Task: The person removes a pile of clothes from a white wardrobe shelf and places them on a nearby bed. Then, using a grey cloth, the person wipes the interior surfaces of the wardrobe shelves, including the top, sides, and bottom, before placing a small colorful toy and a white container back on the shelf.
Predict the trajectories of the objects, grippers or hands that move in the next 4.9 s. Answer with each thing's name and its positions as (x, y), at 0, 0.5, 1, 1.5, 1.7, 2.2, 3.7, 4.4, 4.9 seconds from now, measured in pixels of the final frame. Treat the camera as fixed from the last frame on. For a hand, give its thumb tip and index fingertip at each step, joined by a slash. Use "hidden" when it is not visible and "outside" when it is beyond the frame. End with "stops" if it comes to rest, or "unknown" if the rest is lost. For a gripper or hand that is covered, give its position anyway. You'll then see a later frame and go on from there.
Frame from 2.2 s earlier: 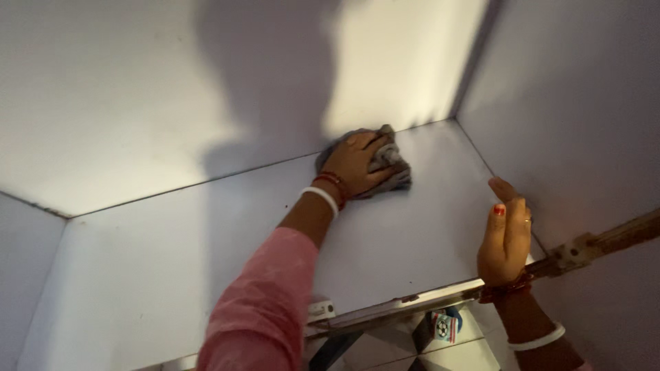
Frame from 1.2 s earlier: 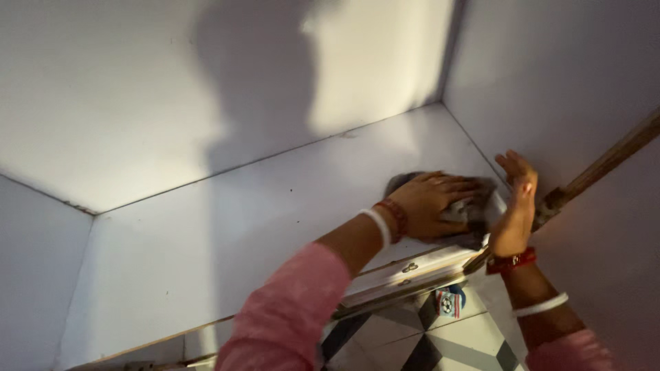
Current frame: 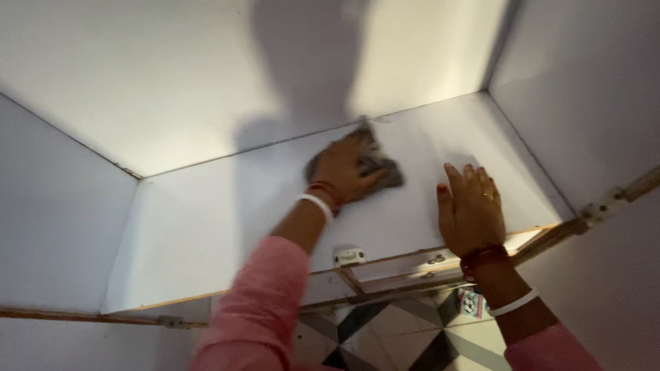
grey cloth: (363, 162) (321, 206) (278, 218) (297, 193) (267, 196) (275, 205) (256, 287) (288, 263) (245, 273)
left hand: (387, 174)/(373, 144) (342, 214)/(327, 179) (298, 220)/(276, 188) (313, 192)/(292, 167) (282, 192)/(262, 170) (293, 205)/(274, 181) (257, 284)/(239, 275) (304, 273)/(295, 261) (251, 263)/(231, 254)
right hand: (443, 187)/(449, 163) (414, 199)/(428, 168) (344, 232)/(357, 194) (340, 232)/(343, 195) (325, 245)/(323, 202) (307, 262)/(286, 238) (311, 282)/(302, 264) (318, 272)/(321, 248) (310, 279)/(312, 253)

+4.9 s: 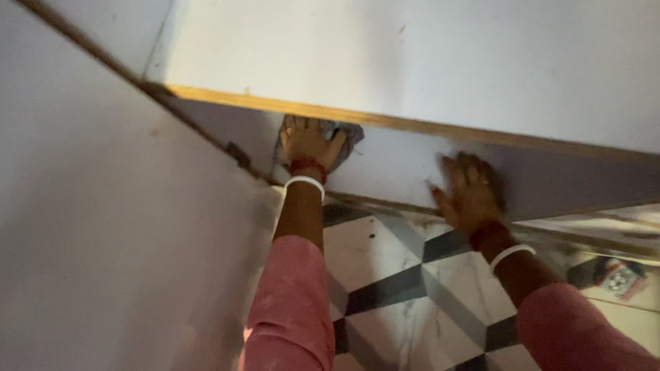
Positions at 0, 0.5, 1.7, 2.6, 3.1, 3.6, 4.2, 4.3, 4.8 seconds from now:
grey cloth: (330, 139) (443, 173) (317, 145) (465, 171) (457, 162) (306, 137) (254, 135) (257, 126) (258, 147)
left hand: (347, 129)/(315, 104) (446, 174)/(439, 150) (329, 135)/(308, 112) (469, 148)/(475, 145) (456, 161)/(460, 174) (322, 156)/(324, 137) (272, 139)/(263, 111) (280, 135)/(274, 125) (288, 142)/(285, 135)
right hand: (432, 188)/(446, 153) (437, 194)/(461, 151) (390, 184)/(403, 147) (497, 214)/(488, 203) (479, 213)/(473, 206) (385, 206)/(383, 189) (368, 198)/(369, 170) (366, 200)/(370, 171) (363, 202)/(362, 174)

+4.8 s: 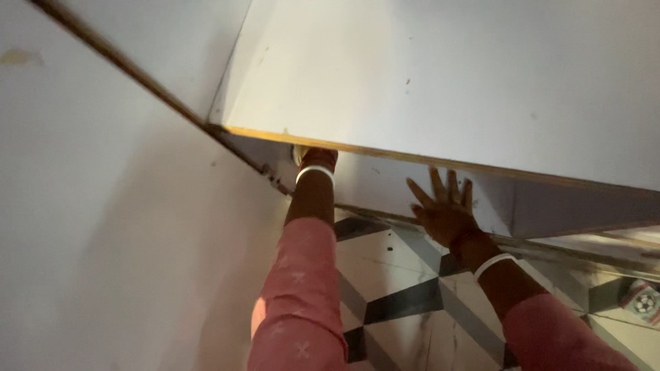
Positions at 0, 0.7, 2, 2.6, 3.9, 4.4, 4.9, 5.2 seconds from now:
grey cloth: (301, 155) hidden hidden (596, 297) outside outside outside outside
left hand: (331, 150)/(327, 143) (355, 118)/(350, 104) (494, 186)/(496, 167) (600, 297)/(599, 267) outside outside outside outside
right hand: (413, 208)/(411, 180) (418, 201)/(422, 195) (501, 253)/(511, 217) outside outside unknown

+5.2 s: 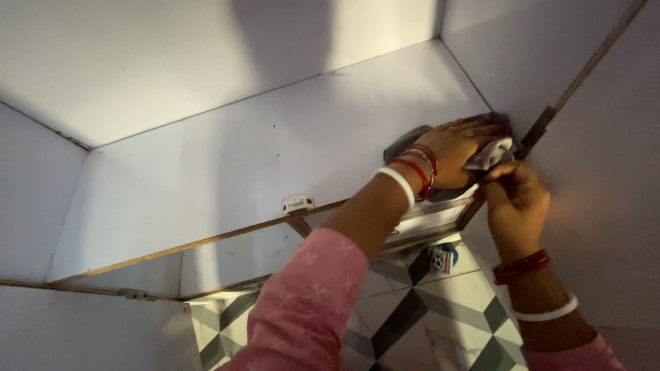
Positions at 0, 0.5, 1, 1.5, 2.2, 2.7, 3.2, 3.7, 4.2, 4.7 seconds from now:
grey cloth: (474, 151) (396, 181) (387, 151) (392, 157) (395, 158) (396, 157) (395, 156) (396, 153) stops
white wooden drawer: (433, 206) (433, 206) (427, 192) (423, 189) (424, 188) (424, 186) (427, 190) (452, 202) (458, 207) (453, 216)
left hand: (477, 173)/(493, 139) (398, 208)/(417, 162) (392, 167)/(387, 129) (395, 179)/(396, 139) (396, 182)/(402, 139) (398, 181)/(400, 138) (403, 172)/(395, 142) (392, 176)/(400, 142) (395, 167)/(400, 135) (393, 168)/(401, 135)
right hand: (485, 183)/(485, 178) (414, 212)/(411, 203) (412, 209)/(416, 203) (410, 211)/(416, 200) (397, 206)/(419, 196) (418, 201)/(427, 194) (422, 206)/(414, 207) (448, 251)/(439, 260) (464, 272)/(455, 284) (465, 264)/(465, 291)

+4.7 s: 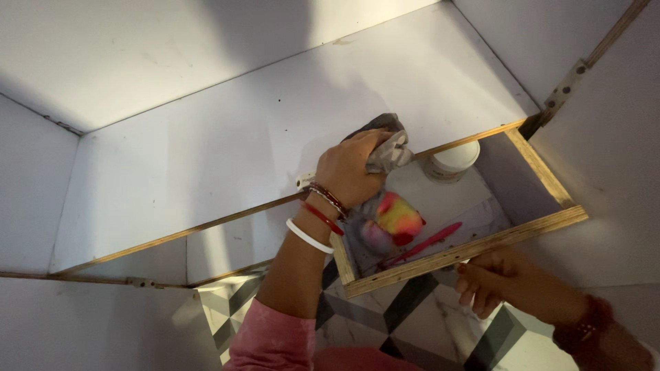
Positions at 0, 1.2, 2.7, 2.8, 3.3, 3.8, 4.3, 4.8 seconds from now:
grey cloth: (386, 149) (568, 166) (565, 170) (561, 171) (555, 173) (570, 165) (522, 166) (536, 165)
colorful plush toy: (393, 222) (403, 236) (424, 40) stops
white plastic container: (453, 161) (453, 161) (453, 161) (453, 161) (459, 186) (457, 208) (423, 81) (444, 45)
left hand: (384, 170)/(392, 135) (387, 254)/(411, 203) (455, 207)/(440, 158) (457, 209)/(452, 149) (454, 214)/(445, 157) (459, 237)/(445, 165) (439, 94)/(409, 39) (420, 188)/(431, 188)
right hand: (460, 265)/(460, 291) (559, 182)/(622, 166) (556, 182)/(605, 159) (553, 181)/(602, 160) (547, 181)/(599, 159) (555, 176)/(613, 159) (517, 176)/(560, 148) (531, 177)/(575, 150)

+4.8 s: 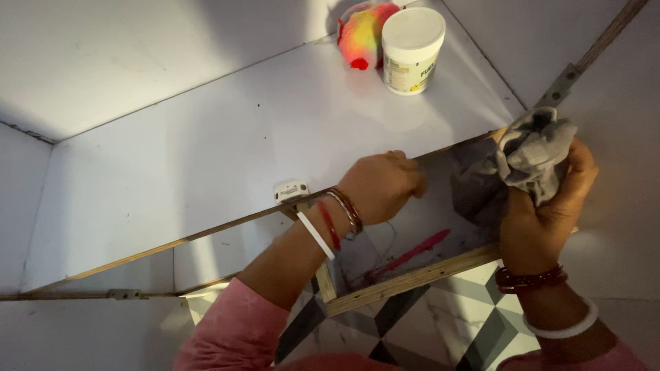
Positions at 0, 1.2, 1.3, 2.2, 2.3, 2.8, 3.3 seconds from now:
grey cloth: (519, 163) (512, 163) (510, 163) (502, 165) (503, 163) (516, 153) (513, 157)
thin U-shaped metal strip: (390, 235) (383, 128) (360, 105) (326, 75) stops
white sheet of paper: (423, 216) (423, 216) (423, 216) (423, 216) (418, 209) (448, 210) (436, 154)
left hand: (410, 188)/(420, 188) (362, 133)/(369, 122) (340, 111)/(343, 100) (379, 196)/(363, 197) (381, 197)/(365, 187) (393, 216)/(422, 181) (349, 154)/(330, 108)
right hand: (515, 176)/(554, 147) (510, 168)/(544, 139) (511, 169)/(543, 139) (497, 172)/(529, 140) (498, 170)/(529, 139) (511, 165)/(547, 137) (512, 170)/(546, 141)

